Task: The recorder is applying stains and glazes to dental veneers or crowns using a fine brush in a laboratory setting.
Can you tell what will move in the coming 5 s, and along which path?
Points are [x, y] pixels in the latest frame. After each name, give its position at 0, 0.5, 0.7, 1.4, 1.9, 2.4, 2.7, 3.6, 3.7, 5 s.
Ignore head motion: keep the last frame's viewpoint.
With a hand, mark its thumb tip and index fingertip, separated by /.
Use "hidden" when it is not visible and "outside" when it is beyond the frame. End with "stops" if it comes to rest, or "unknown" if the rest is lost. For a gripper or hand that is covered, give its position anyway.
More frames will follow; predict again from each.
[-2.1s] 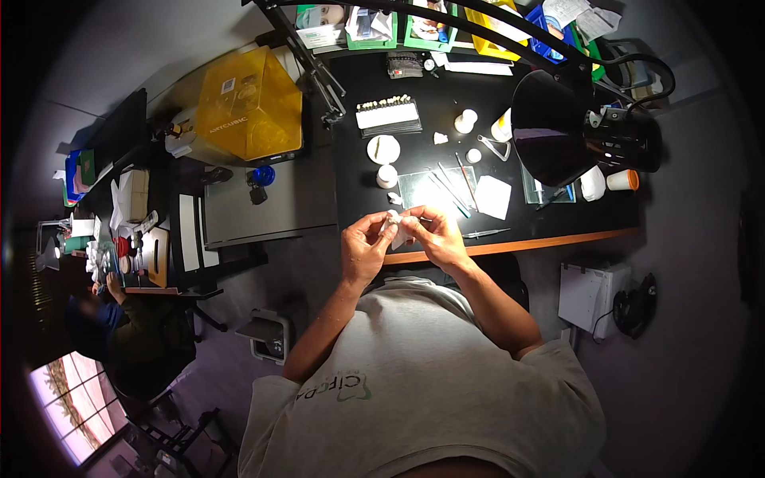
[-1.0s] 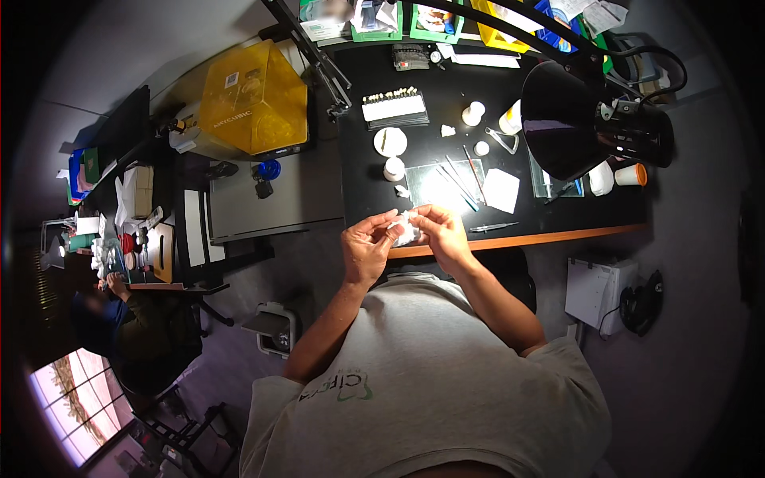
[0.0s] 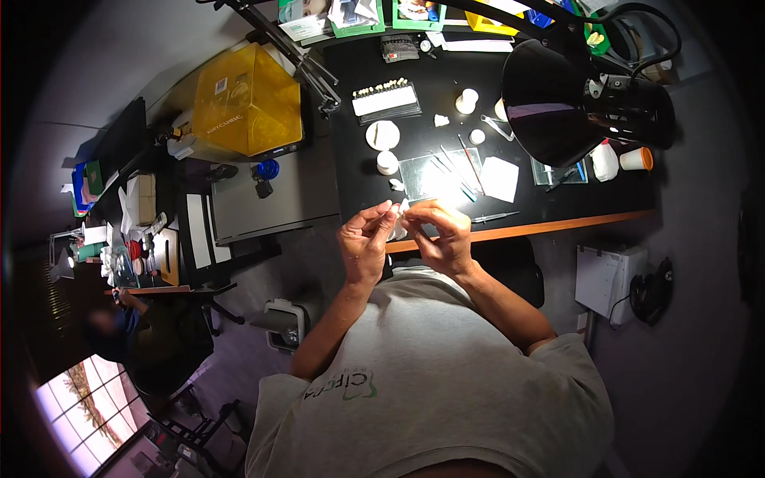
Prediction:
crumpled white tissue: [400, 221] [406, 235] [403, 235] [401, 232] [390, 224] [394, 222] [397, 222] [431, 126] [419, 127] [423, 132]
left hand: [388, 213]/[386, 200] [393, 220]/[398, 209] [391, 221]/[394, 214] [390, 222]/[389, 219] [372, 207]/[372, 202] [379, 229]/[377, 217] [388, 233]/[387, 218] [406, 220]/[398, 199] [395, 225]/[390, 209] [290, 306]/[283, 308]
right hand: [403, 224]/[405, 215] [413, 221]/[411, 216] [406, 227]/[407, 221] [399, 229]/[403, 223] [396, 242]/[399, 235] [395, 233]/[398, 219] [397, 236]/[403, 224] [435, 136]/[435, 133] [425, 131]/[423, 127] [325, 208]/[322, 213]

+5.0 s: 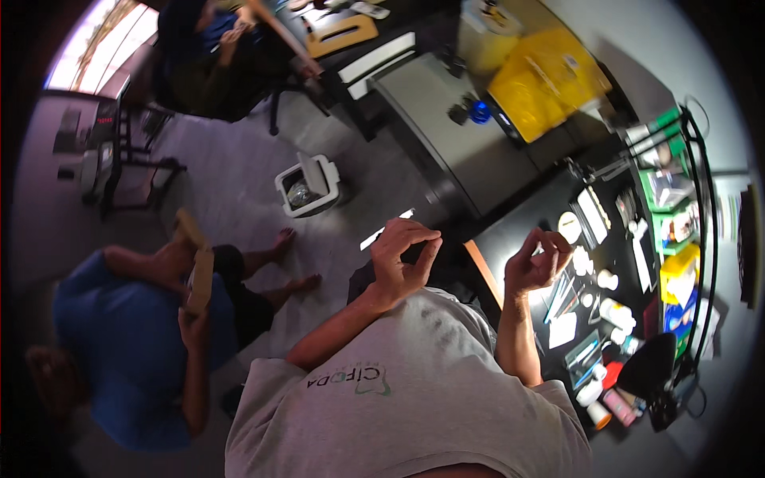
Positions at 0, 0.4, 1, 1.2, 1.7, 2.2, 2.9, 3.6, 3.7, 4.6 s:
left hand: [434, 237]/[432, 233] [420, 256]/[417, 256] [486, 318]/[488, 321] [488, 330]/[490, 332] [511, 321]/[515, 321] [519, 342]/[522, 343] [552, 365]/[556, 365] [569, 380]/[572, 378] [573, 381]/[576, 379] [543, 369]/[543, 369]
right hand: [534, 231]/[534, 233] [506, 246]/[507, 246] [539, 342]/[541, 344] [537, 367]/[540, 371] [566, 368]/[569, 370] [617, 337]/[610, 346] [620, 346]/[614, 355] [608, 378]/[597, 386] [609, 377]/[598, 384] [612, 357]/[607, 365]

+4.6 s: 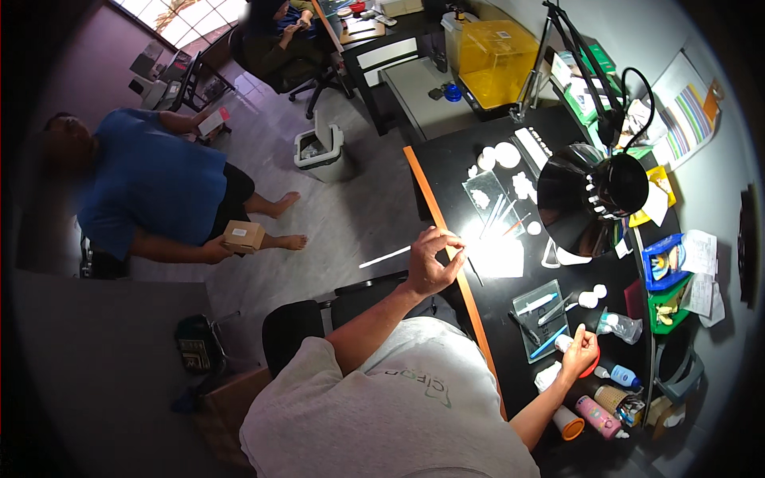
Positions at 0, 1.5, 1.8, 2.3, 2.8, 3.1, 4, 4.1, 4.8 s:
left hand: [460, 250]/[459, 247] [454, 263]/[453, 262] [450, 263]/[448, 261] [453, 257]/[451, 256] [447, 247]/[446, 247] unknown

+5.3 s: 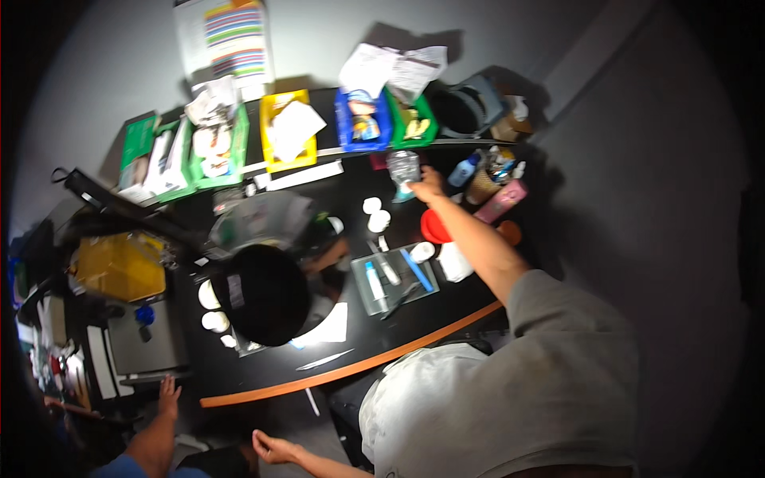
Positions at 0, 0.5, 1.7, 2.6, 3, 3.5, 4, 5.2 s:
gray cabinet drawer of supplies: hidden hidden hidden hidden hidden [188, 384] [195, 408] [191, 405]
left hand: [241, 427]/[239, 426] [196, 431]/[189, 427] [213, 448]/[215, 443] [248, 370]/[246, 375] [220, 372]/[217, 381] [234, 397]/[229, 405] [239, 424]/[235, 429] [212, 397]/[207, 400]
right hand: [406, 184]/[417, 166] [461, 204]/[471, 190] [438, 358]/[436, 358] [461, 371]/[458, 366] [443, 362]/[441, 358] [424, 379]/[424, 373] [377, 394]/[385, 388] [212, 424]/[211, 421]

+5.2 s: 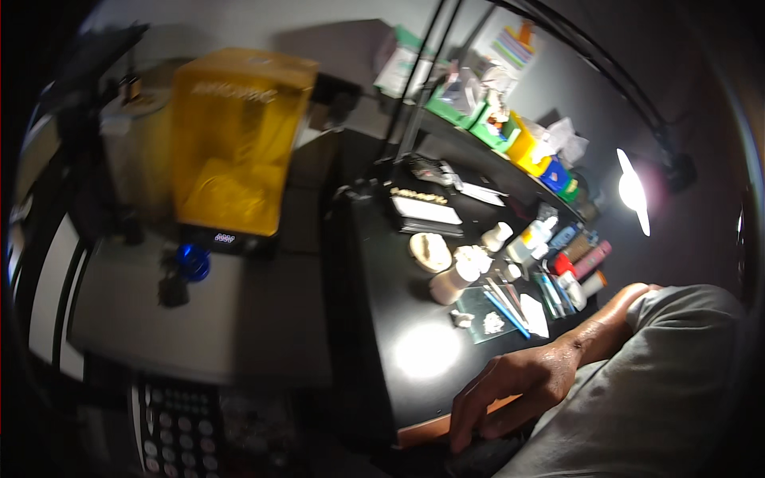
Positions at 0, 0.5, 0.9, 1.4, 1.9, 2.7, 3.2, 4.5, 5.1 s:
black foam tray of stain jars: [179, 445] [175, 464] outside [236, 398] [236, 384] [284, 330] [251, 335] [189, 477] [177, 453]
small white box of jars: hidden hidden hidden hidden hidden hidden [185, 456] [139, 450] [175, 432]
left hand: [220, 442]/[207, 443] [239, 465]/[223, 462] outside [328, 423]/[317, 414] [323, 413]/[308, 405] outside [330, 436]/[311, 437] outside/[230, 474] [222, 467]/[216, 459]
right hand: [493, 440]/[459, 450] [485, 446]/[460, 454] [481, 451]/[459, 462] [462, 443]/[446, 455] outside [211, 469]/[204, 462] [186, 472]/[172, 456] [160, 466]/[127, 445] [191, 445]/[161, 428]

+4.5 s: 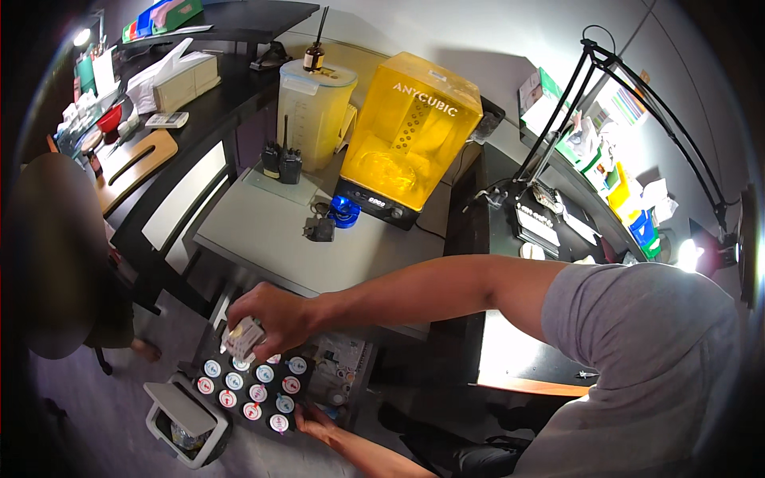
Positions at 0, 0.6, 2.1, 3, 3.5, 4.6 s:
black foam tray of stain jars: [255, 382] [246, 363] [252, 362] stops
small white box of jars: [244, 338] [284, 335] outside outside outside [568, 469]
left hand: [291, 407]/[283, 397] [276, 390]/[273, 381] unknown
right hand: [258, 356]/[232, 332] [293, 349]/[271, 329] outside outside outside [589, 463]/[588, 462]

